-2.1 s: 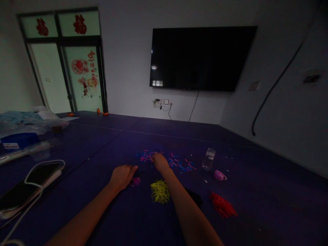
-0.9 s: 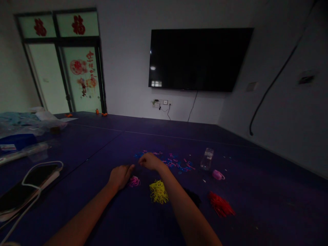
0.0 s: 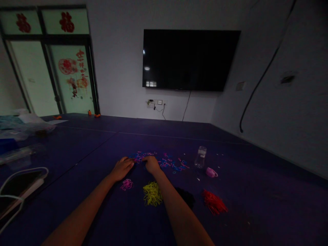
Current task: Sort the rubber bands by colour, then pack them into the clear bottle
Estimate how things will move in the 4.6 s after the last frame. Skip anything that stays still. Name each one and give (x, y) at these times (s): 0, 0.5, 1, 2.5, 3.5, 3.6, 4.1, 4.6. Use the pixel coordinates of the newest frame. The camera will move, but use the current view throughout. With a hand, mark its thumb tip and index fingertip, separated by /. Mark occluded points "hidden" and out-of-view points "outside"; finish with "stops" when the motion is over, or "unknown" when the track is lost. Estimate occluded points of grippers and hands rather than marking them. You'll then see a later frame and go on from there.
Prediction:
left hand: (133, 164)/(136, 163) (133, 162)/(135, 163) (122, 150)/(129, 161) (134, 162)/(137, 162) (129, 161)/(129, 164) (130, 164)/(130, 164) (131, 163)/(133, 163) (134, 164)/(135, 167)

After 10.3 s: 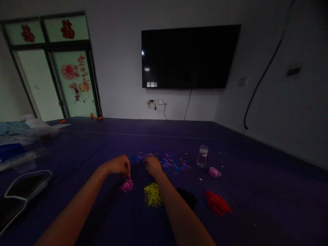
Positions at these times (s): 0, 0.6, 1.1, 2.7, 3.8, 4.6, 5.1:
left hand: (128, 176)/(128, 177) (134, 163)/(137, 165) (133, 168)/(140, 168) unknown
right hand: (147, 164)/(143, 163) (146, 163)/(144, 163) (148, 162)/(146, 163) (148, 164)/(147, 161) (130, 174)/(128, 175) (148, 164)/(144, 162) (147, 164)/(145, 163)

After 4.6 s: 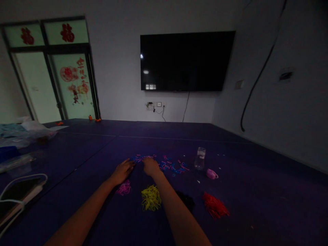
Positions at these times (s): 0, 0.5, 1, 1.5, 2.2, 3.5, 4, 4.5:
right hand: (146, 166)/(142, 164) (146, 167)/(144, 165) (143, 167)/(139, 163) (140, 168)/(137, 167) (144, 166)/(140, 166) (143, 159)/(143, 153) (142, 156)/(144, 157) (140, 157)/(140, 159)

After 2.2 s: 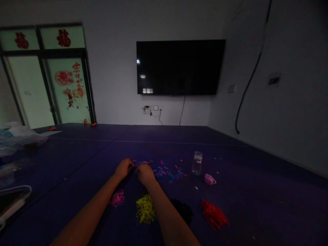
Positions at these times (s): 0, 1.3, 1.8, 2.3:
right hand: (140, 173)/(135, 172) (139, 165)/(139, 159) (137, 162)/(140, 163) (135, 163)/(136, 166)

